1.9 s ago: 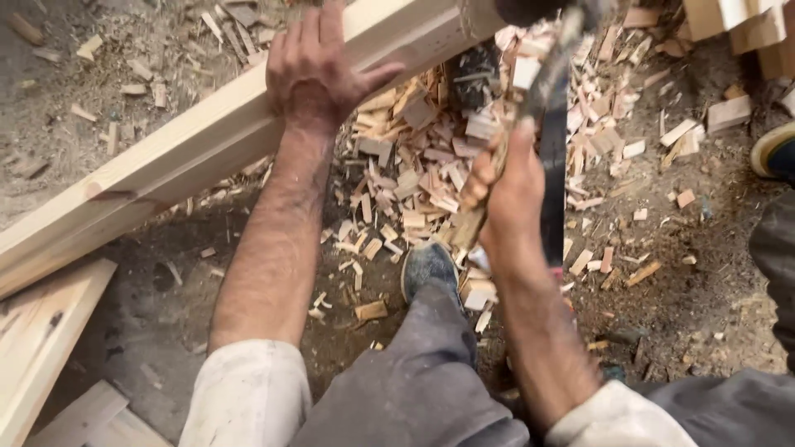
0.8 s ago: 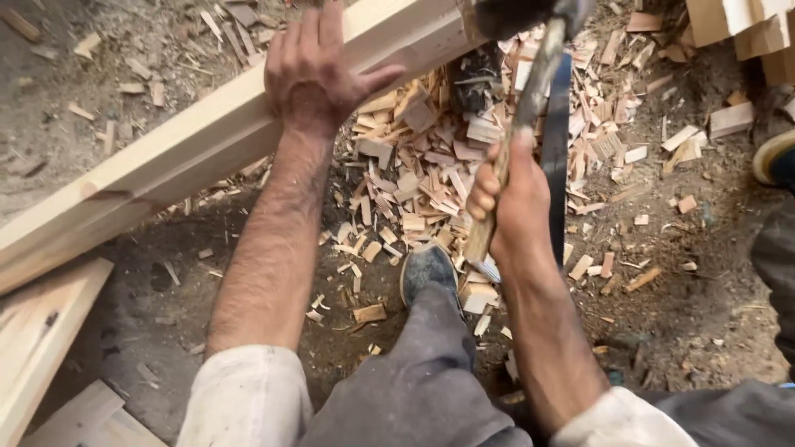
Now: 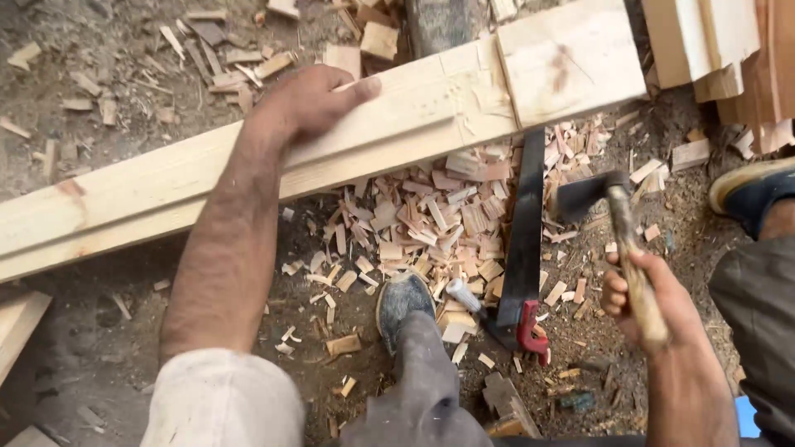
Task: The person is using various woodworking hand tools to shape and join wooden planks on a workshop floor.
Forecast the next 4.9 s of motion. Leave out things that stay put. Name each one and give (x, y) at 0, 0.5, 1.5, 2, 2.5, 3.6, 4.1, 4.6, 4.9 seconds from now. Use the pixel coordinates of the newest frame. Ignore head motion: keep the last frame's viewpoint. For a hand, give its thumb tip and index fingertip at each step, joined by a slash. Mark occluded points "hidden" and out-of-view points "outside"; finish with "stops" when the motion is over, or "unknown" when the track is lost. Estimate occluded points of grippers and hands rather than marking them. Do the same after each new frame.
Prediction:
long grooved wooden plank: (304, 151) (310, 153) (315, 146) (319, 144) (316, 137) (313, 145) (306, 142) stops
wooden-handled adze: (625, 242) (591, 222) stops
chisel with white handle: (482, 315) (482, 315) (388, 204) (403, 155) (379, 140) (385, 166) (384, 159) (384, 148) (382, 149)
left hand: (374, 82)/(355, 108) (361, 231)/(356, 228) (268, 107)/(268, 117) (266, 106)/(269, 115) (267, 109)/(270, 119) (270, 114)/(273, 122) (267, 117)/(267, 114) (274, 115)/(277, 120) (269, 115)/(275, 118)
right hand: (635, 249)/(615, 256) (513, 324)/(517, 324) (345, 239)/(359, 198) (338, 205)/(356, 174) (329, 162)/(340, 154) (337, 176)/(358, 175) (335, 181)/(353, 178) (338, 167)/(356, 164) (346, 155)/(360, 163)

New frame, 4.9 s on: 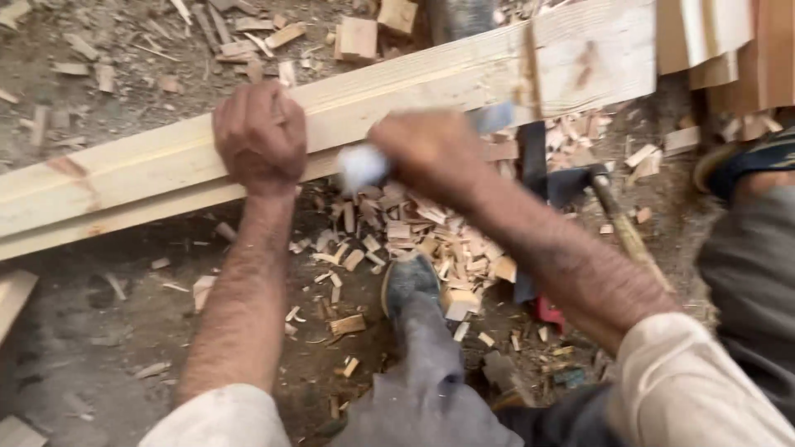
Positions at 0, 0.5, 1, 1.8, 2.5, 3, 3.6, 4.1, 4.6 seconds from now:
long grooved wooden plank: (317, 122) (320, 123) (321, 117) (315, 120) (326, 137) (317, 122) (315, 124) (309, 133) (306, 134)
chisel with white handle: (429, 142) (453, 131) (452, 119) (445, 112) (379, 167) (423, 105) (380, 135) (435, 107) (658, 42)
left hand: (284, 94)/(287, 97) (283, 93)/(285, 96) (283, 92)/(290, 100) (282, 90)/(287, 98) (287, 93)/(287, 101) (278, 96)/(278, 96) (274, 95)/(277, 102) (263, 94)/(267, 99) (259, 94)/(262, 101)
right hand: (374, 143)/(389, 152) (384, 138)/(402, 141) (394, 142)/(401, 139) (391, 125)/(402, 129) (325, 169)/(328, 164) (358, 124)/(372, 124) (340, 133)/(344, 134) (371, 106)/(396, 111) outside

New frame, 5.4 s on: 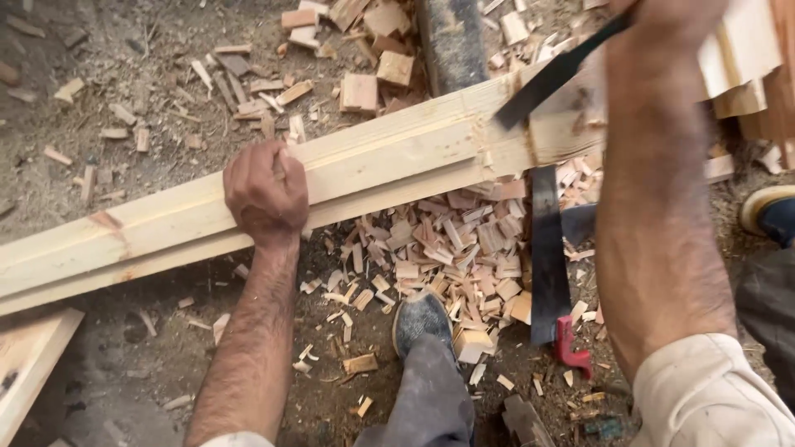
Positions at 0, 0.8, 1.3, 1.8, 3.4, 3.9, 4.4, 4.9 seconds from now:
long grooved wooden plank: (323, 176) (326, 166) (326, 175) (322, 173) (369, 322) (283, 260) (235, 226) (206, 204)
chisel with white handle: (596, 40) (649, 108) (651, 91) (636, 136) (517, 330) stops
left hand: (278, 146)/(282, 150) (282, 150)/(282, 144) (283, 149)/(282, 142) (275, 152)/(278, 147) outside unknown
right hand: outside outside/(744, 64) (718, 25)/(677, 48) (791, 76)/(737, 79) outside outside outside outside

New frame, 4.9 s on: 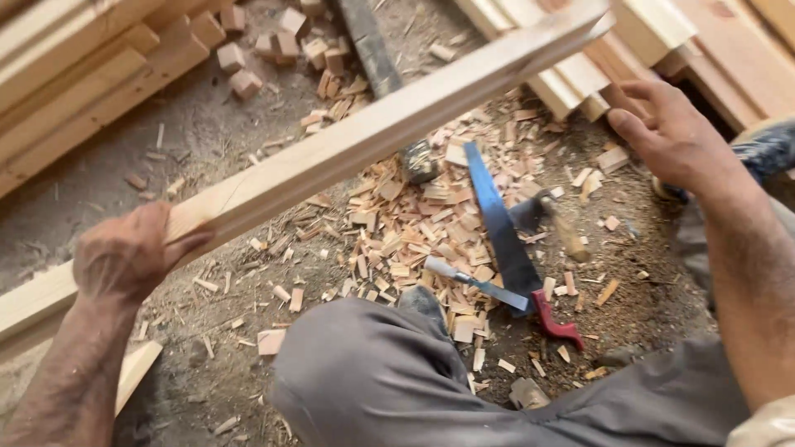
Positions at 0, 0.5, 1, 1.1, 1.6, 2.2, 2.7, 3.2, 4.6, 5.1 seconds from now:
long grooved wooden plank: (230, 209) (202, 255) (246, 221) (255, 220) (283, 194) (260, 217) (254, 247) (237, 213) (219, 247) (255, 261)
wooden-handled adze: (556, 223) (556, 223) (556, 223) (556, 223) (556, 223) (556, 223) (556, 223) (556, 223) (547, 240) (563, 221)
hand saw with red handle: (507, 246) (507, 246) (507, 246) (507, 246) (505, 234) (554, 230) (464, 168) (456, 163) (513, 246) (513, 246)
left hand: (208, 245)/(152, 239) (176, 281)/(149, 278) (241, 239)/(208, 240) (273, 196)/(246, 209) (405, 129)/(370, 120) (421, 142)/(394, 114) (407, 173)/(394, 138) (381, 130)/(355, 127) (384, 155)/(369, 138) (397, 197)/(386, 172)
right hand: (614, 116)/(631, 88) (578, 187)/(591, 191) (561, 281)/(569, 286) (553, 313)/(576, 314) (551, 333)/(565, 321) (575, 374)/(572, 372) (508, 260)/(509, 286) (504, 261)/(502, 287) (550, 222)/(524, 233) (543, 250)/(531, 245)

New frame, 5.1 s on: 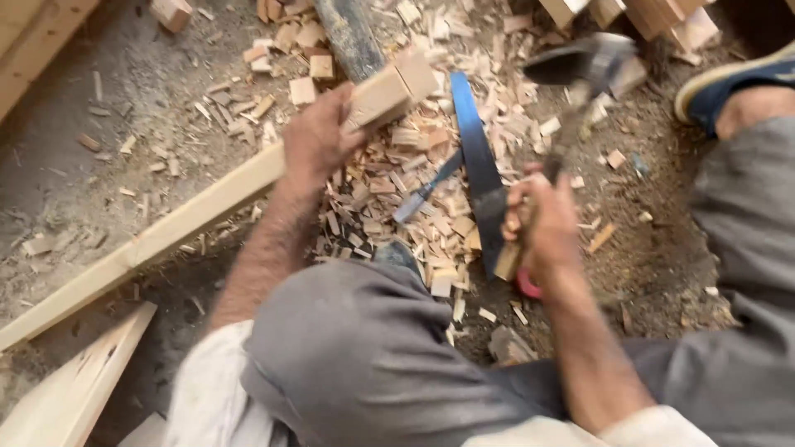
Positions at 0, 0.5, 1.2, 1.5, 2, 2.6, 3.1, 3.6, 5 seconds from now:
long grooved wooden plank: (205, 209) (217, 194) (224, 192) (220, 189) (224, 201) (222, 198) (207, 205) (211, 178) (218, 174)
wooden-handled adze: (562, 139) (471, 161) (585, 120) (535, 120) (528, 134) (475, 159) (492, 151) (468, 70) (480, 77)
left hand: (364, 116)/(346, 84) (378, 130)/(346, 99) (376, 129)/(344, 105) (374, 123)/(344, 102) (373, 130)/(345, 105) (376, 128)/(342, 102) (367, 159)/(348, 89) (361, 124)/(308, 60) (363, 125)/(307, 64)
right hand: (537, 175)/(523, 168) (485, 176)/(462, 188) (584, 133)/(546, 142) (537, 144)/(506, 152) (515, 159)/(484, 168) (474, 166)/(449, 183) (495, 163)/(469, 177) (474, 82)/(451, 107) (486, 74)/(461, 98)

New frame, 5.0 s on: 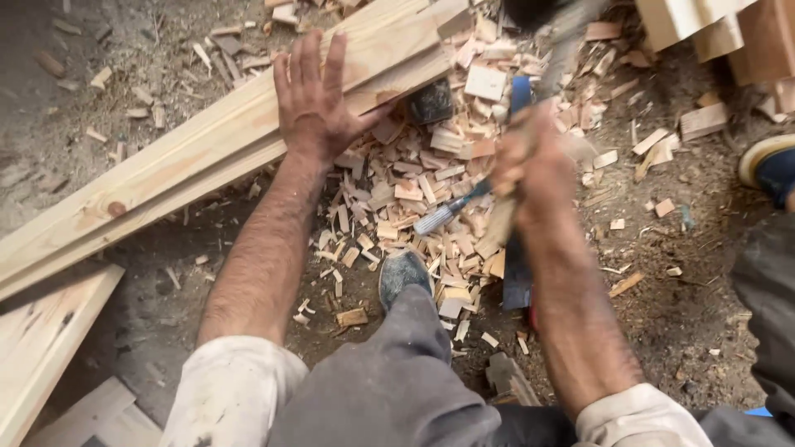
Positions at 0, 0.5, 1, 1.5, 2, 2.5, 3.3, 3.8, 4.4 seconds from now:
long grooved wooden plank: (205, 151) (200, 139) (204, 149) (192, 142) (205, 129) (195, 127) (208, 144) (185, 184) (184, 178)
wooden-handled adze: (544, 99) (573, 80) (572, 100) (482, 106) (567, 149) (560, 144) (644, 151) (665, 142) (665, 142)
left hand: (384, 114)/(331, 31) (384, 109)/(330, 31) (383, 109)/(328, 31) (382, 110)/(329, 29) (443, 38)/(419, 10) outside/(333, 21) (358, 49)/(329, 18) (377, 97)/(356, 51) (385, 139)/(441, 98)
right hand: (557, 101)/(519, 120) (600, 68)/(550, 103) (580, 78)/(535, 94) (498, 108)/(470, 135) (576, 174)/(542, 185) (570, 166)/(541, 178) (652, 141)/(626, 147) (571, 227)/(544, 236) (564, 230)/(549, 237)

